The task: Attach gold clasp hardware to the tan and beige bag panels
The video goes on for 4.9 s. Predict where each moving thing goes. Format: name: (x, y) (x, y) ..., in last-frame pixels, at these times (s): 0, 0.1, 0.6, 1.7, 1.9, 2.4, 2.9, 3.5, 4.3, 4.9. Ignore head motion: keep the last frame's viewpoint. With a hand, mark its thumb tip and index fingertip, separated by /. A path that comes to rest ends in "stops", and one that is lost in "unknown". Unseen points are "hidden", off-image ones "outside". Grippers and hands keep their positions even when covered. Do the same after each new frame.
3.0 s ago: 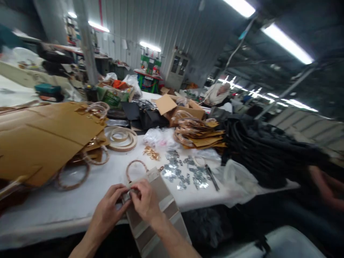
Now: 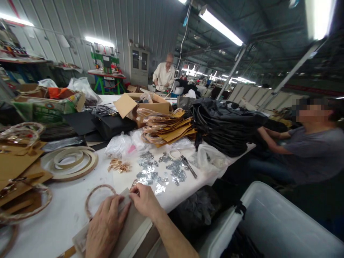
beige bag panel with ring handle: (132, 235) (132, 235) (132, 235) (133, 248) (130, 253) (133, 254) (129, 255) outside (131, 255) (126, 256)
dark flat metal hand tool: (189, 167) (189, 167) (189, 167) (189, 167) (189, 167) (189, 167) (189, 167) (190, 168) (147, 177) (143, 191)
small silver backing plate: (131, 191) (131, 190) (129, 190) (132, 194) (129, 193) (123, 199) stops
left hand: (127, 205)/(123, 199) (126, 205)/(122, 199) (128, 205)/(122, 198) (126, 202)/(124, 205) (127, 203)/(123, 204) (127, 205)/(121, 201) (124, 208)/(121, 203) (125, 217)/(125, 206) (122, 217)/(126, 205) (121, 217)/(124, 207)
right hand: (131, 195)/(130, 194) (130, 195)/(130, 194) (127, 194)/(128, 192) (131, 195)/(130, 196) (130, 192)/(130, 190) (124, 196)/(122, 197) (122, 197)/(124, 197) (185, 169)/(187, 166) (139, 170)/(143, 179) (137, 181)/(140, 194)

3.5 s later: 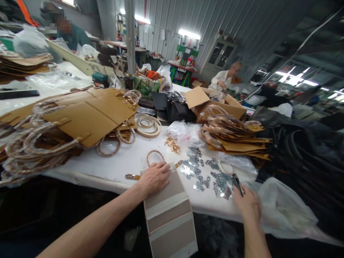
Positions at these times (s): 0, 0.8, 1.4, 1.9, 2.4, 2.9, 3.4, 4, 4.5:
beige bag panel with ring handle: (169, 214) (169, 209) (165, 206) (164, 206) (166, 207) (166, 208) (167, 208) (164, 207) (166, 214)
dark flat metal hand tool: (240, 189) (199, 166) (190, 174) (182, 166) (192, 164) (176, 155) (190, 163) (181, 165) (194, 170)
left hand: (171, 182)/(172, 174) (170, 180)/(174, 174) (169, 180)/(172, 175) (169, 180)/(171, 176) (171, 182)/(169, 166) (170, 182)/(168, 167) (171, 182)/(168, 166) (171, 182)/(169, 167) (148, 186)/(147, 174)
right hand: (235, 186)/(238, 185) (200, 156)/(198, 165) (194, 163)/(191, 175) (180, 154)/(180, 167) (191, 151)/(191, 164) (170, 143)/(172, 155) (189, 151)/(191, 164) (178, 155)/(179, 167) (192, 157)/(196, 171)

